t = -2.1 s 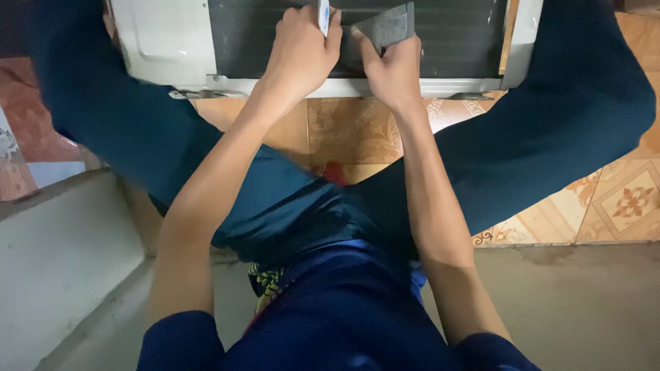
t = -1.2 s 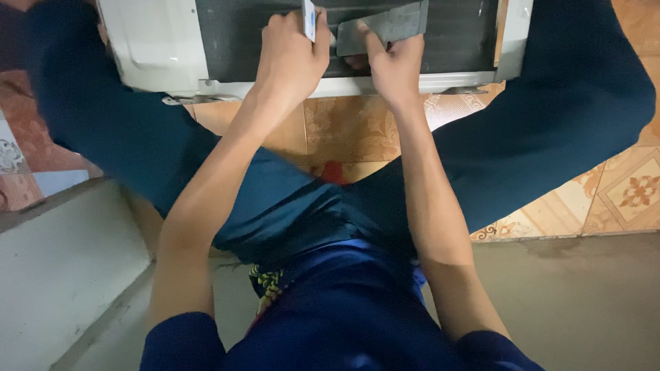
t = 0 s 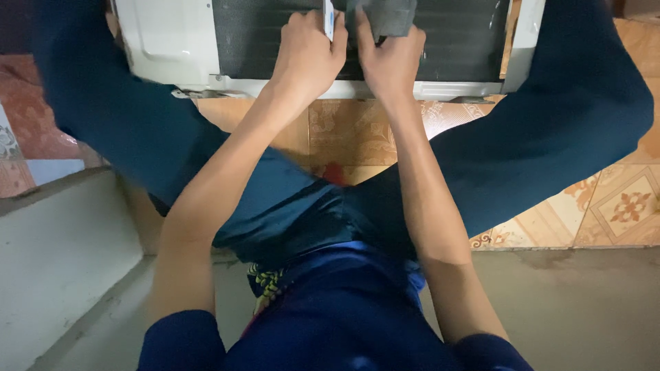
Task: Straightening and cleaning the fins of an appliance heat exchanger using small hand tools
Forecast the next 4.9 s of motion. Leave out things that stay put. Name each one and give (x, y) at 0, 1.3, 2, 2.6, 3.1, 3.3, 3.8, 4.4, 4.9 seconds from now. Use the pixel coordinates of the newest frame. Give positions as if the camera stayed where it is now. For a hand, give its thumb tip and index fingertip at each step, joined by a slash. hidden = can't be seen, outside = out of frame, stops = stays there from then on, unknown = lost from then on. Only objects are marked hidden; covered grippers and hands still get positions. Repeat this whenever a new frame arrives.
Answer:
gray flat metal scraper: (383, 16) (379, 20) (389, 39) stops
right hand: (361, 14)/(368, 23) (358, 15)/(366, 33) (367, 41)/(374, 53) (371, 47)/(375, 34) (368, 43)/(372, 33) (366, 45)/(370, 39) (371, 41)/(371, 38) (366, 43)/(370, 40) (368, 39)/(373, 49)

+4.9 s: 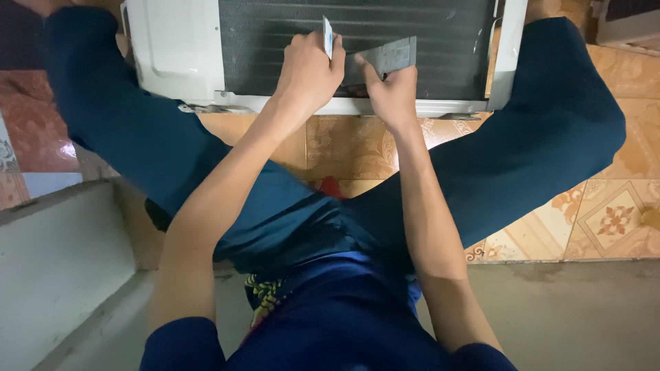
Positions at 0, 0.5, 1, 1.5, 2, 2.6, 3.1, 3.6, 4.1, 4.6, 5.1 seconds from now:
gray flat metal scraper: (382, 59) (378, 58) (380, 55) (382, 54) (381, 57) (379, 48) (378, 43) (382, 46) (381, 54) stops
right hand: (364, 60)/(368, 70) (357, 58)/(365, 76) (359, 55)/(368, 67) (362, 58)/(365, 64) (360, 57)/(368, 76) (357, 53)/(367, 61) (359, 51)/(364, 55) (369, 56)/(371, 49) (360, 61)/(363, 49) (359, 63)/(361, 47) (361, 58)/(364, 59)

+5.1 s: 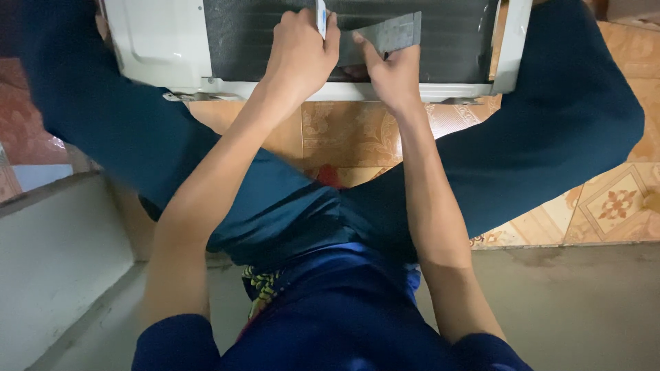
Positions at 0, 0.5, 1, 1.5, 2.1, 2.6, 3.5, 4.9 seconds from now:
gray flat metal scraper: (381, 37) (377, 27) (380, 31) (381, 33) (388, 27) (381, 31) (381, 29) (396, 32)
left hand: (332, 22)/(324, 31) (333, 22)/(328, 26) (332, 22)/(326, 22) (333, 22)/(328, 26) (333, 22)/(329, 32) (332, 19)/(330, 26) (335, 22)/(329, 29) (326, 21)/(328, 17)
right hand: (359, 38)/(363, 40) (354, 33)/(352, 32) (356, 35)/(358, 39) (357, 39)/(360, 23) (368, 25)/(372, 18) (360, 30)/(366, 39) (354, 32)/(358, 23) (373, 29)/(371, 39)

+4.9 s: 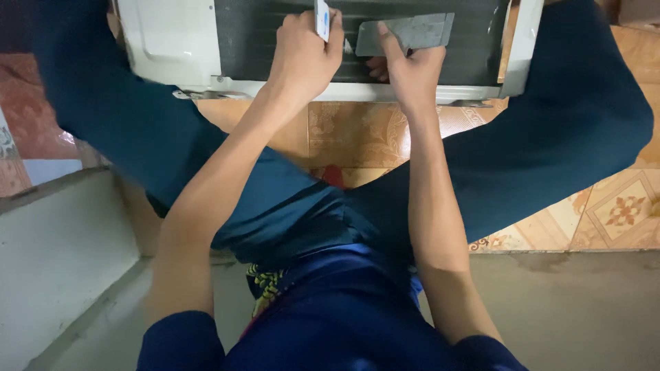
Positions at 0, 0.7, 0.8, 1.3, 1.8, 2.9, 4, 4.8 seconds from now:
gray flat metal scraper: (405, 34) (397, 37) (392, 41) stops
left hand: (336, 22)/(337, 17) (340, 21)/(338, 29) stops
right hand: (383, 30)/(380, 41) (375, 36)/(377, 48) (371, 40)/(373, 52) (369, 41)/(371, 47) (372, 38)/(370, 52) (368, 42)/(368, 48) (365, 41)/(364, 50) (368, 37)/(374, 70)

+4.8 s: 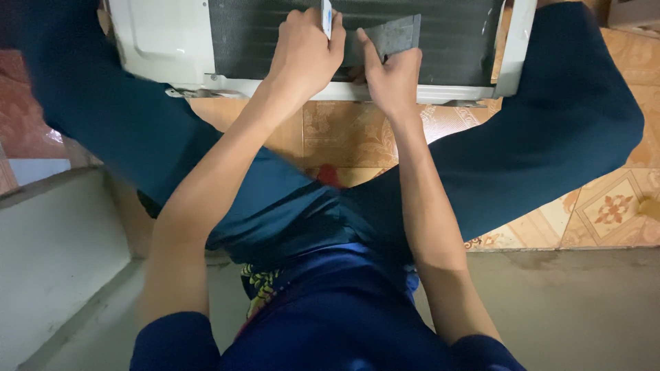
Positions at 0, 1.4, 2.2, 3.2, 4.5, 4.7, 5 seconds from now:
right hand: (364, 35)/(370, 68) (366, 31)/(366, 46) (366, 26)/(370, 34) (361, 29)/(359, 39) (363, 30)/(369, 46) (360, 27)/(371, 41) (359, 28)/(366, 46)

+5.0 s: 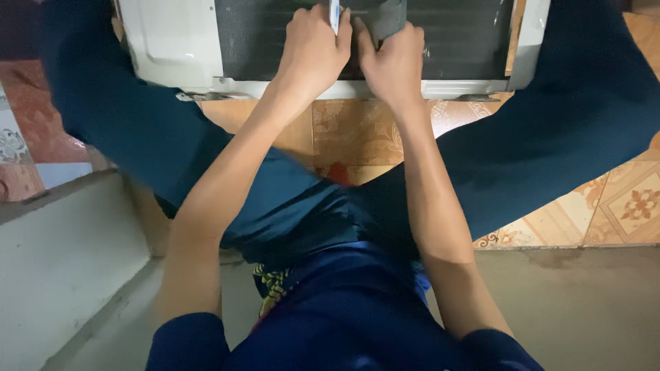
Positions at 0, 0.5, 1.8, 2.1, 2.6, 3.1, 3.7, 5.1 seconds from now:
gray flat metal scraper: (383, 21) (386, 23) (410, 26) (397, 35) (391, 37) stops
right hand: (361, 23)/(369, 41) (362, 26)/(369, 41) (389, 21)/(385, 37) (377, 32)/(382, 55) (370, 40)/(374, 49) (372, 37)/(378, 45) (365, 40)/(370, 56) (367, 35)/(376, 59)

